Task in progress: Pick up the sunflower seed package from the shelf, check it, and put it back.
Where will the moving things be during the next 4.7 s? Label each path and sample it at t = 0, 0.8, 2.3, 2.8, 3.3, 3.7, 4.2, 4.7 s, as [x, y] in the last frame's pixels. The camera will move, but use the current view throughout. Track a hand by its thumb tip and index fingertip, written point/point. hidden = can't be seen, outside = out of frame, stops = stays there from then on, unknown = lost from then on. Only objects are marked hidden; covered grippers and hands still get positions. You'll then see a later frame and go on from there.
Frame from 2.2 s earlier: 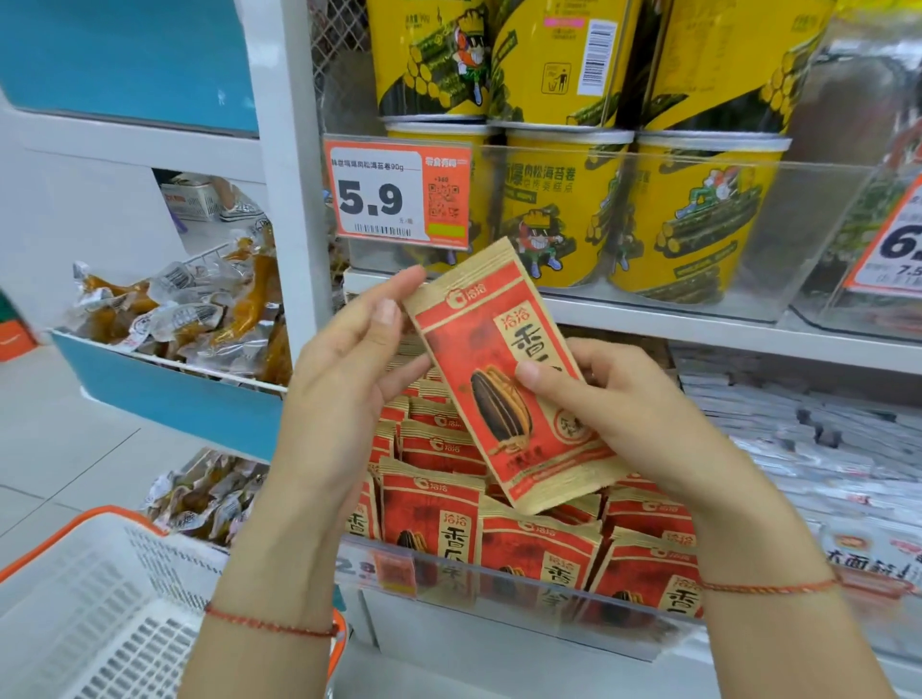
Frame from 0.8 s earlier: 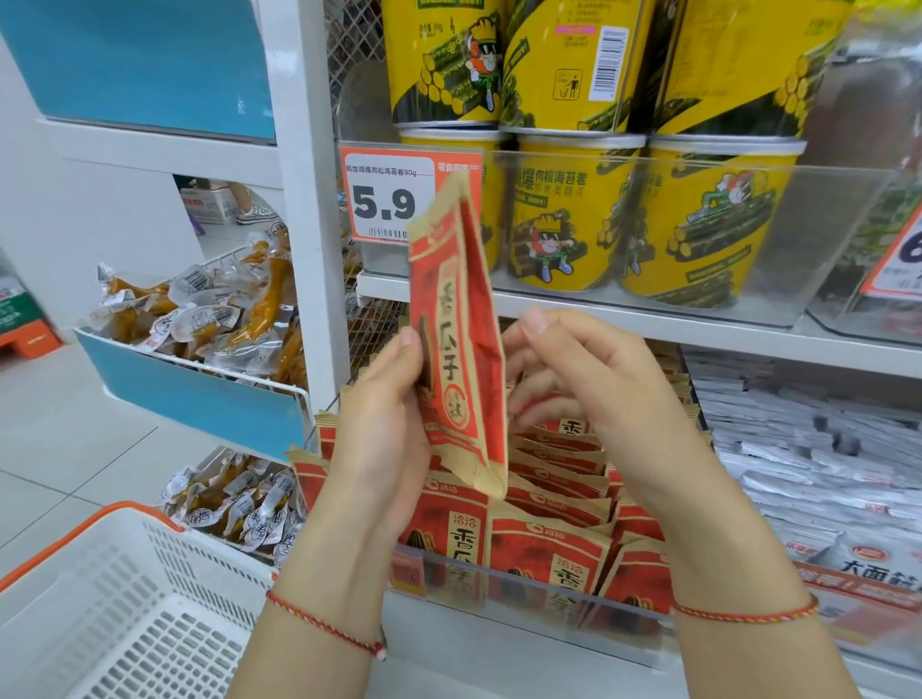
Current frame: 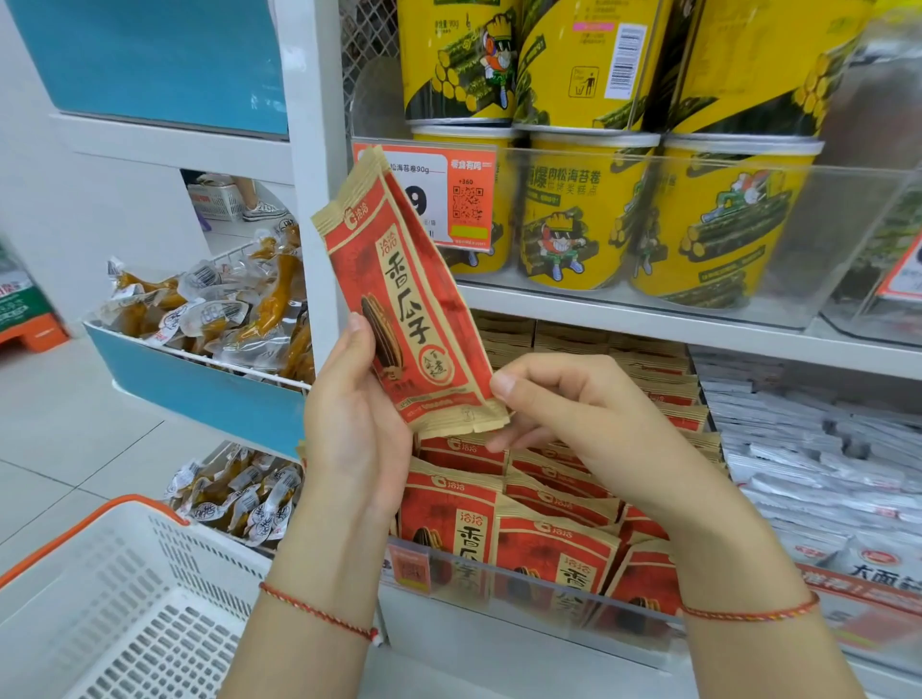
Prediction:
red and tan sunflower seed packet: [406, 300] [440, 348] [516, 314] [450, 297] [557, 379] [562, 382] [617, 296] [610, 364]
left hand: [363, 313]/[405, 288] [446, 261]/[446, 277] [540, 419]/[493, 306] [471, 352]/[505, 313] [491, 344]/[576, 366] [510, 366]/[553, 394] [542, 338]/[527, 293] [553, 422]/[536, 397]
right hand: [491, 373]/[468, 407] [507, 410]/[510, 447] [594, 292]/[588, 363] [534, 337]/[528, 372] [599, 308]/[583, 313] [598, 307]/[589, 314] [635, 295]/[653, 258] [617, 342]/[619, 335]

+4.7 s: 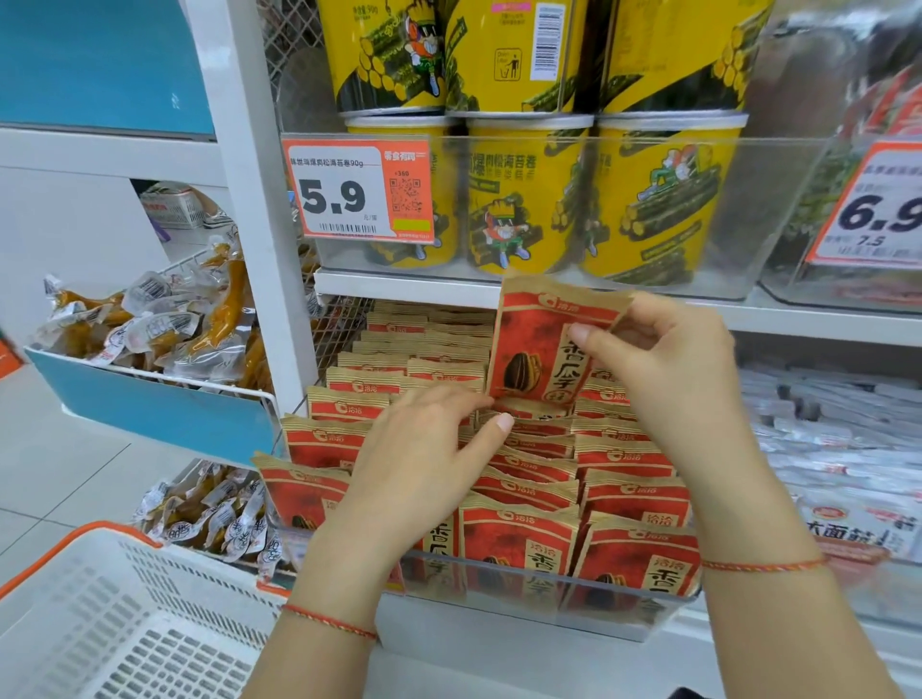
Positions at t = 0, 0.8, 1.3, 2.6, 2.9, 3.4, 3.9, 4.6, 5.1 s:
red and tan sunflower seed packet: [550, 349] [525, 389] [531, 394] [512, 410] stops
red and tan sunflower seed packet: hidden hidden [532, 427] [523, 285] [468, 317] [430, 369] [426, 326] [341, 295] [368, 275]
left hand: [511, 410]/[496, 387] [508, 412]/[504, 391] [504, 408]/[518, 409] [459, 337]/[458, 290] [425, 331]/[453, 311] [424, 353]/[459, 349] [380, 335]/[426, 309] [340, 339]/[370, 306] [355, 321]/[385, 285]
right hand: [566, 326]/[564, 318] [547, 370]/[535, 327] [556, 381]/[541, 356] [524, 316]/[544, 290] [540, 273]/[497, 287] [491, 254]/[477, 296] [478, 284]/[451, 321] [419, 362]/[418, 390] [470, 321]/[450, 348]

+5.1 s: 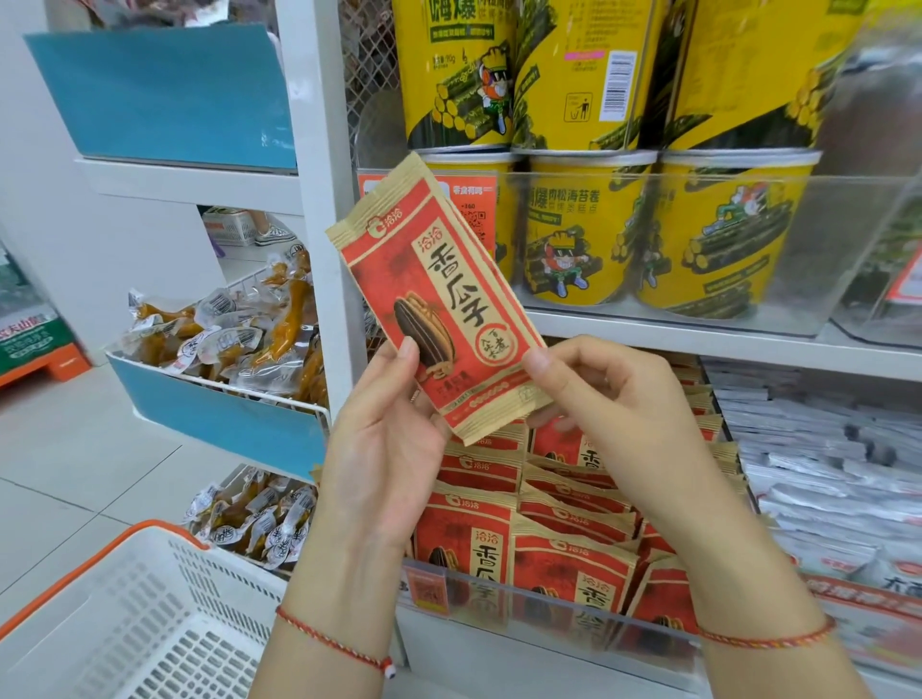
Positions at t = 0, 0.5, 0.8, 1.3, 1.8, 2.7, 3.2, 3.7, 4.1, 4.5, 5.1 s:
red and tan sunflower seed packet: [439, 303] [416, 358] [481, 390] [519, 395] [532, 388] [413, 320] [445, 349] [602, 358] [630, 340] [589, 422] [580, 441]
left hand: [420, 344]/[447, 310] [372, 318]/[433, 330] [472, 355]/[472, 356] [518, 378]/[506, 379] [543, 417]/[494, 394] [455, 329]/[397, 361] [411, 329]/[461, 320] [546, 380]/[547, 363] [547, 390]/[542, 348] [533, 395]/[533, 363] [559, 431]/[567, 426]
right hand: [538, 350]/[513, 375] [512, 382]/[505, 456] [556, 304]/[545, 356] [536, 327]/[533, 339] [559, 316]/[551, 342] [488, 402]/[479, 429] [537, 354]/[517, 324] [646, 304]/[638, 288] [675, 306]/[669, 307] [613, 386]/[620, 390] [624, 415]/[576, 390]

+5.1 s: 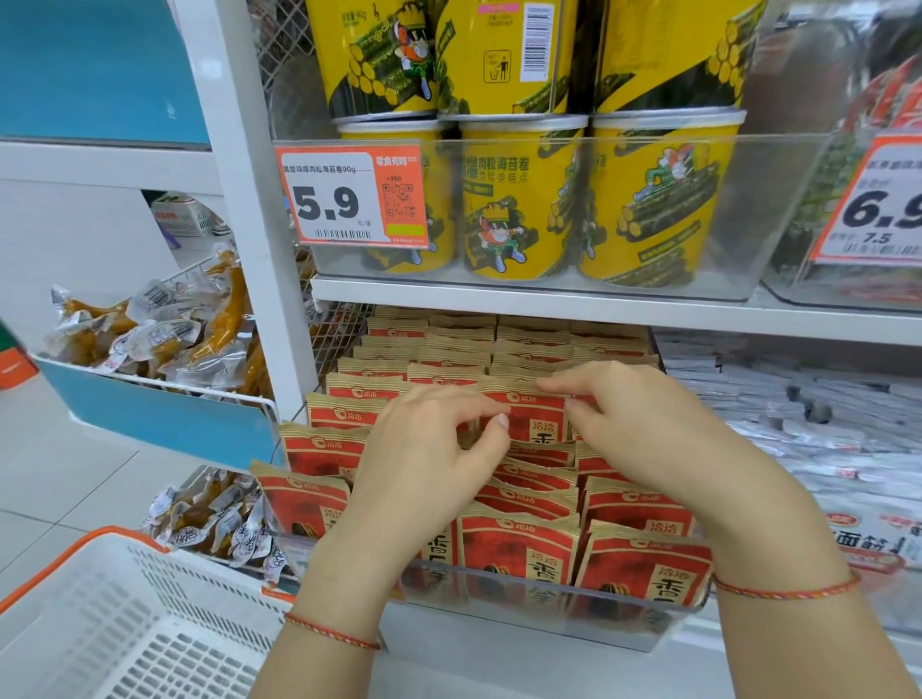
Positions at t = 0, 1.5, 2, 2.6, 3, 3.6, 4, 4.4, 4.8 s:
red and tan sunflower seed packet: [539, 454] [516, 378] [515, 325] [456, 339] [451, 380] [457, 390] [388, 333] [356, 318] [358, 314]
left hand: [504, 409]/[514, 404] [438, 329]/[497, 346] [431, 332]/[457, 339] [426, 335]/[461, 322] [438, 351]/[476, 343] [442, 346]/[485, 337] [362, 326]/[404, 312] [315, 328]/[354, 296] [318, 319]/[359, 300]
right hand: [568, 389]/[523, 367] [530, 404]/[545, 361] [524, 364]/[547, 321] [497, 342]/[483, 320] [509, 283]/[483, 337] [514, 291]/[490, 345] [425, 393]/[435, 431] [438, 410]/[429, 441] [455, 373]/[452, 425]

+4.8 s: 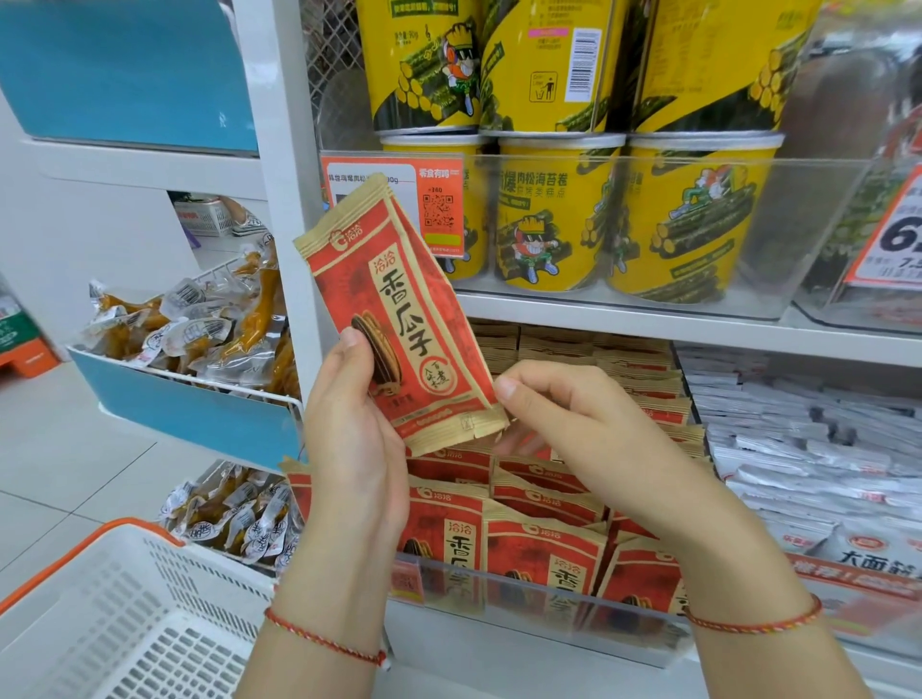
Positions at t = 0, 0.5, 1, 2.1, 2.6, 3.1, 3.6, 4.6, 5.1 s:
red and tan sunflower seed packet: [402, 320] [407, 342] [479, 367] [521, 332] [386, 251] [407, 259] [420, 265] [573, 329] [623, 322]
left hand: [357, 323]/[396, 306] [347, 307]/[403, 278] [499, 375]/[468, 312] [529, 442]/[486, 307] [467, 340]/[381, 277] [465, 356]/[399, 280] [480, 360]/[405, 276] [506, 391]/[561, 365] [477, 397]/[510, 397]
right hand: [490, 381]/[484, 432] [500, 383]/[477, 430] [575, 286]/[548, 319] [612, 268]/[583, 280] [450, 386]/[458, 395] [483, 376]/[475, 397] [485, 387]/[478, 404] [590, 342]/[583, 271] [665, 302]/[665, 272]

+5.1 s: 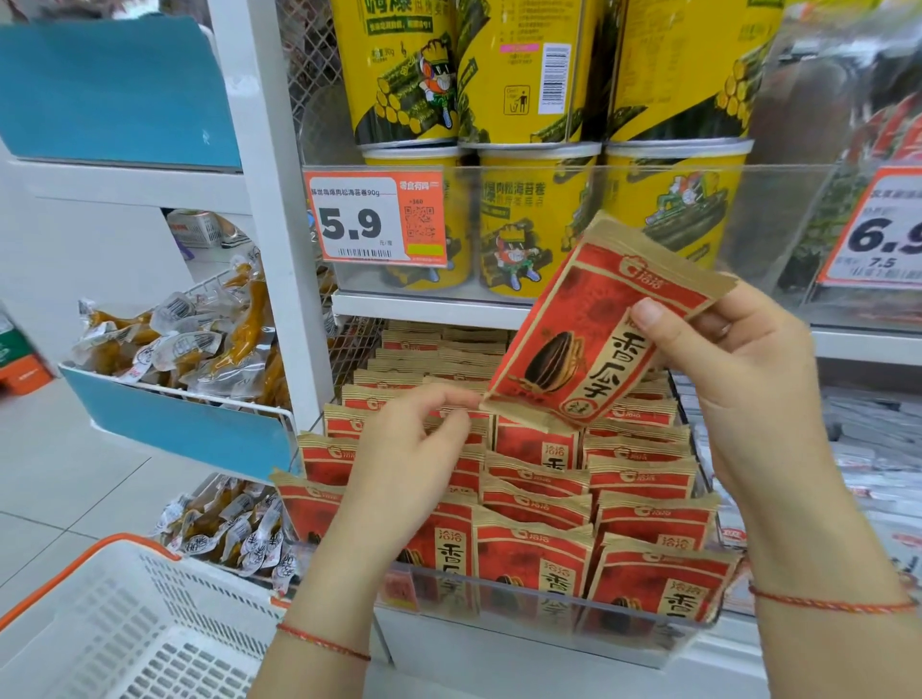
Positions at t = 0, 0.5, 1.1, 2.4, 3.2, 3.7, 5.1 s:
red and tan sunflower seed packet: [598, 329] [572, 358] [536, 419] [531, 448] [532, 471] [532, 471] hidden
red and tan sunflower seed packet: [536, 477] [536, 477] [536, 477] [536, 477] [536, 477] [536, 477] [538, 343]
left hand: [464, 404]/[496, 403] [478, 421]/[490, 401] [475, 421]/[489, 392] [506, 436]/[520, 441] [497, 405]/[509, 424] [506, 446]/[516, 423] [564, 433]/[493, 303]
right hand: [640, 307]/[640, 277] [598, 322]/[597, 313] [556, 391]/[554, 377] [561, 411]/[548, 412] [553, 381]/[552, 404] [531, 460]/[544, 466] [615, 261]/[596, 272]

